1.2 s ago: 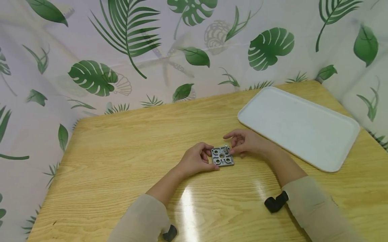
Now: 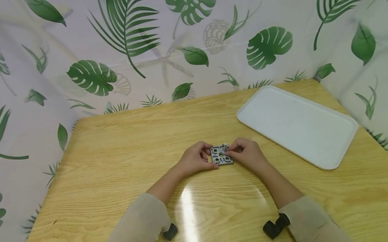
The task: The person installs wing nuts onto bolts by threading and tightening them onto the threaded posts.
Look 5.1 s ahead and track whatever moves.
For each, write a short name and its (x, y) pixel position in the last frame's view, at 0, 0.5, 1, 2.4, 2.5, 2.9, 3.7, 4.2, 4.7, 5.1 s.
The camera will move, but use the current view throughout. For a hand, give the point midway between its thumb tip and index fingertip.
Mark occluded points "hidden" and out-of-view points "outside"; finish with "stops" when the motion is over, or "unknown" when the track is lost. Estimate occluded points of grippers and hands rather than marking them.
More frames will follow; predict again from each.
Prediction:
right hand: (231, 150) (232, 150) (230, 143) (230, 151) (231, 151) (228, 142) (232, 148) (231, 150) (226, 146) (230, 147)

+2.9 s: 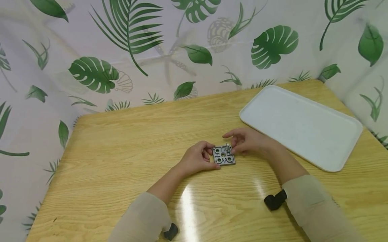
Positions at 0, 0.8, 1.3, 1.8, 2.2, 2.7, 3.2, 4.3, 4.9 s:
right hand: (230, 142) (234, 148) (233, 150) (229, 146) (232, 147) (232, 151) (230, 146) stops

